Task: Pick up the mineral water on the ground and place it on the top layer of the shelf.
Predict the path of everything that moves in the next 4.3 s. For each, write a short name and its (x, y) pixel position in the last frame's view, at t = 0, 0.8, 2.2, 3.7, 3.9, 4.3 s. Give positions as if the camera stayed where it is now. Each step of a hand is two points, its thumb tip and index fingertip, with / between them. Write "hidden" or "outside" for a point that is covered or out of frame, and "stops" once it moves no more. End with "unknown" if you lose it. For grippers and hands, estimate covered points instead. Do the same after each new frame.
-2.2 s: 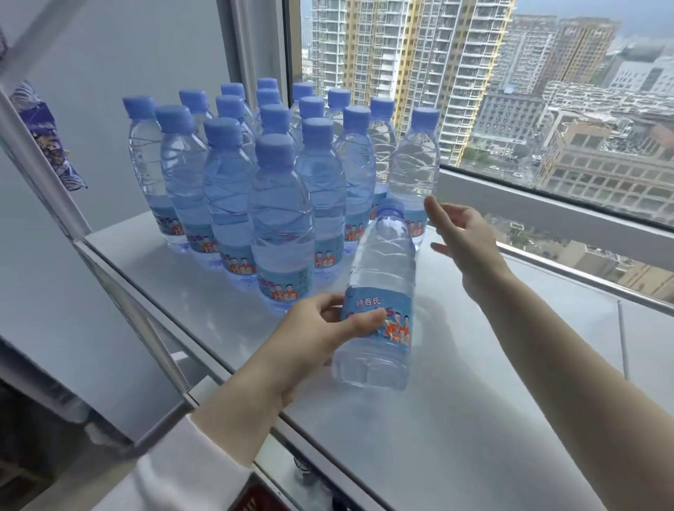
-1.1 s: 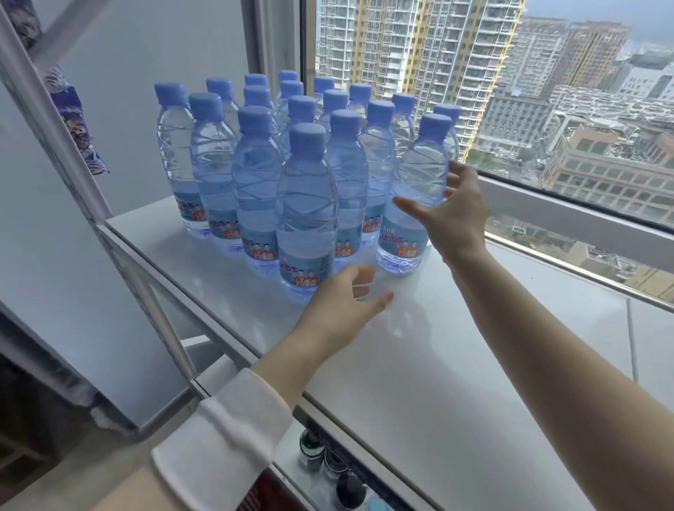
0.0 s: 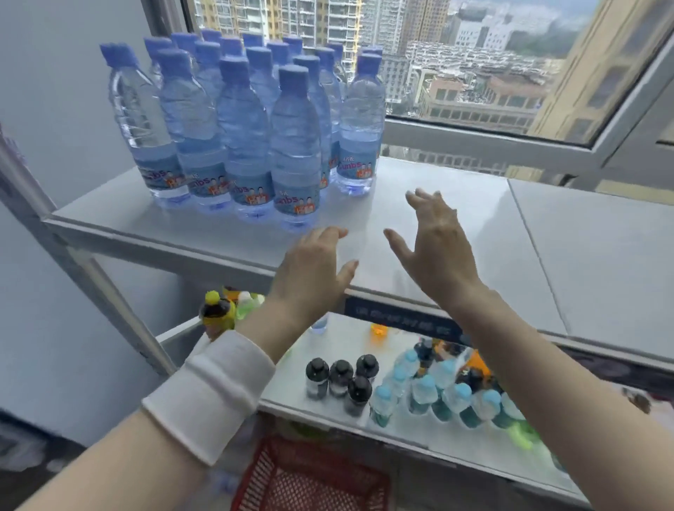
clear water bottle with blue cap and label: hidden hidden (147, 488) (149, 507) outside outside
clear water bottle with blue cap and label: hidden hidden (192, 476) (182, 507) outside outside
left hand: (355, 256)/(344, 225) outside/(203, 484) outside outside outside outside
right hand: (387, 232)/(410, 195) outside/(294, 491) outside/(205, 478) outside outside outside

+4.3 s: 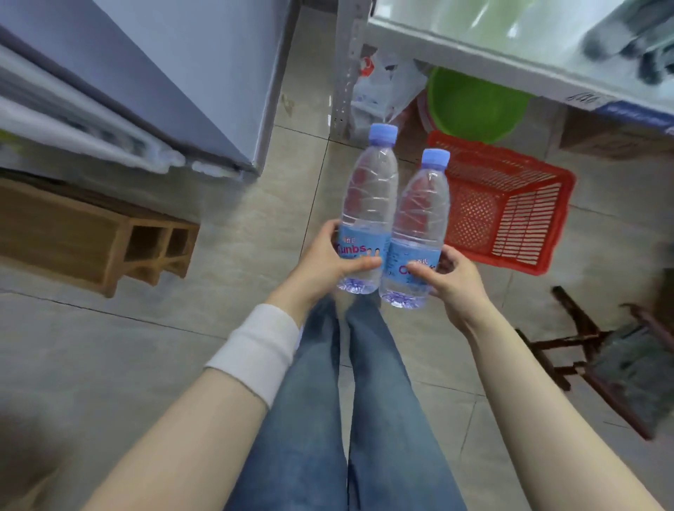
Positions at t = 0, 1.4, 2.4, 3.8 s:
clear water bottle with blue cap and label: (368, 211) outside hidden hidden
clear water bottle with blue cap and label: (417, 231) outside hidden hidden
left hand: (379, 263)/(357, 230) outside unknown
right hand: (403, 268)/(413, 248) outside unknown

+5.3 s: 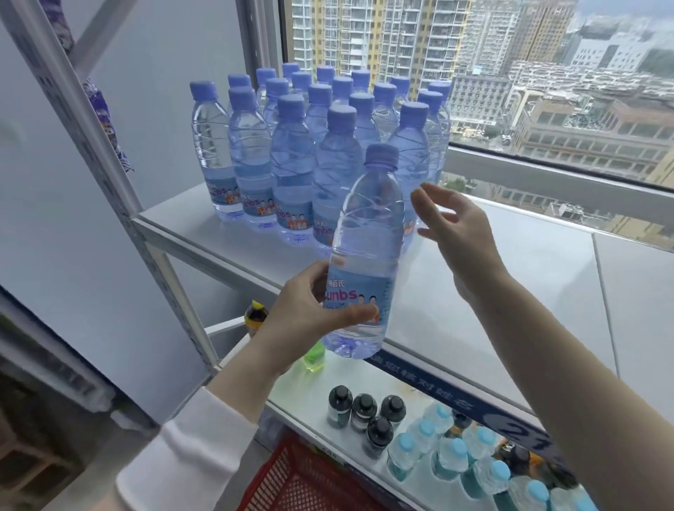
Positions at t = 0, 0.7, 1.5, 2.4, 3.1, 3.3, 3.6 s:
clear water bottle with blue cap and label: (364, 256) (400, 209) (384, 203) stops
left hand: (374, 314)/(360, 275) (371, 272)/(352, 237) (366, 263)/(354, 242) (170, 163)/(181, 155) (189, 140)/(227, 146) (191, 144)/(226, 145) (175, 110)/(221, 123)
right hand: (405, 191)/(419, 187) (384, 217)/(412, 177) (366, 203)/(411, 167) (434, 218)/(434, 217) (410, 208)/(412, 200) (404, 205)/(411, 199) (439, 181)/(446, 182)

